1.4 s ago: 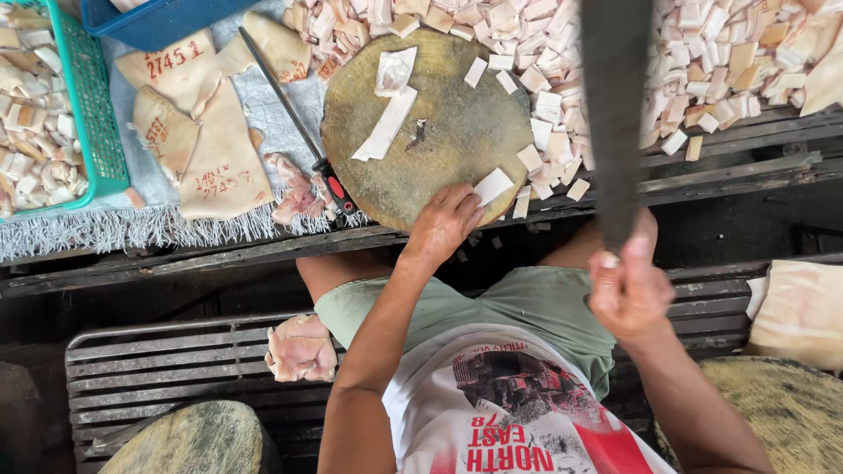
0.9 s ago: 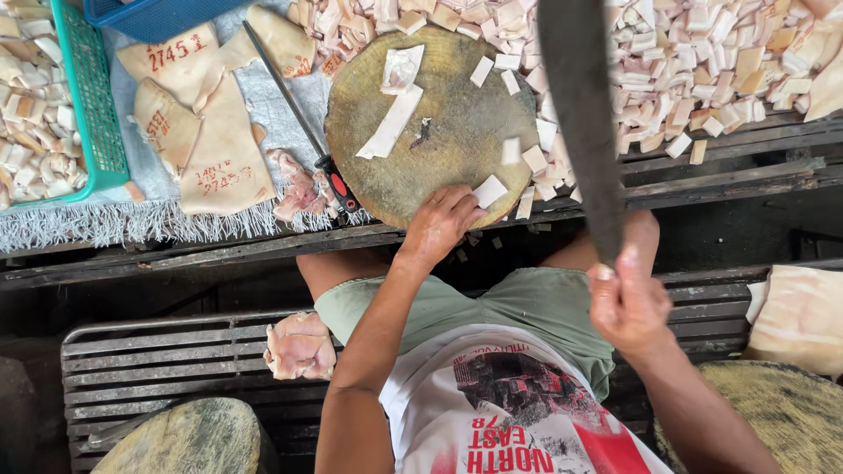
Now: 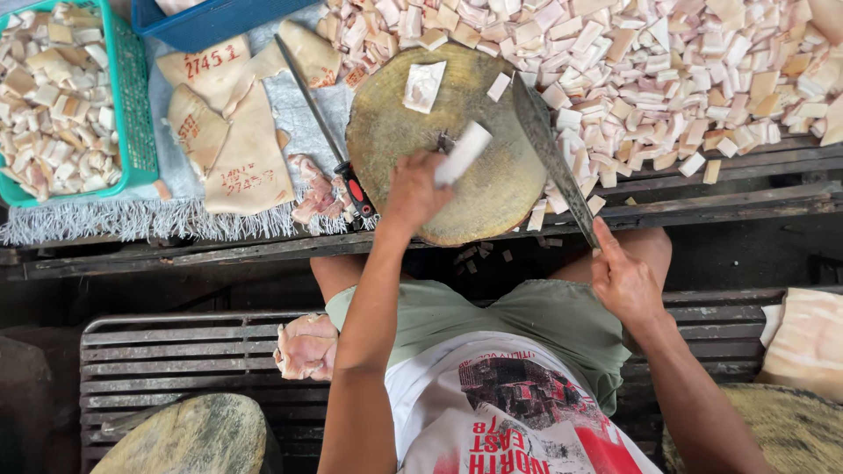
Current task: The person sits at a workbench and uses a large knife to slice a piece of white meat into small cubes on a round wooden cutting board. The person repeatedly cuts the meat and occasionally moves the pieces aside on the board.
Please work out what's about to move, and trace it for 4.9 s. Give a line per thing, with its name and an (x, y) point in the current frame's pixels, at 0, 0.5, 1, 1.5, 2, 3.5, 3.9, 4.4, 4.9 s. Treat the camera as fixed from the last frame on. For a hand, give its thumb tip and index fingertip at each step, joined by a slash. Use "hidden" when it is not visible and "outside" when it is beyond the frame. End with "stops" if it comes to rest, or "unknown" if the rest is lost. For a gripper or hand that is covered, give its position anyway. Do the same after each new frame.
large knife: (555, 161) (688, 131) (654, 137) (635, 137) (629, 138) (553, 160) (556, 150) (519, 167) (519, 172)
long white meat strip: (461, 154) (501, 190) (500, 189) (498, 190) (495, 190) hidden hidden hidden hidden
wide white meat piece: (423, 87) (423, 87) (423, 87) (423, 87) (423, 87) (437, 85) (500, 171) (503, 194) (497, 199)
left hand: (453, 188)/(445, 159) (471, 224)/(479, 186) (452, 219)/(469, 199) (460, 215)/(474, 195) (463, 213)/(476, 195) (444, 111)/(433, 83) (485, 192)/(486, 168) (478, 224)/(487, 201) (475, 221)/(484, 200)
right hand: (597, 259)/(600, 218) (639, 251)/(680, 227) (637, 258)/(666, 230) (631, 260)/(652, 226) (626, 264)/(650, 237) (600, 258)/(600, 218) (596, 256)/(600, 216) (580, 269)/(582, 225) (581, 267)/(577, 230)

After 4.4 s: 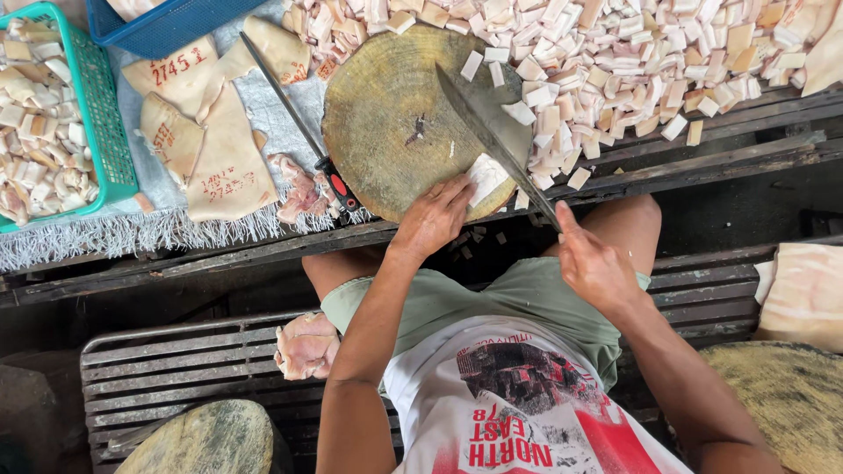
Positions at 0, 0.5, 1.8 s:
large knife: (499, 149) (500, 154) (517, 141)

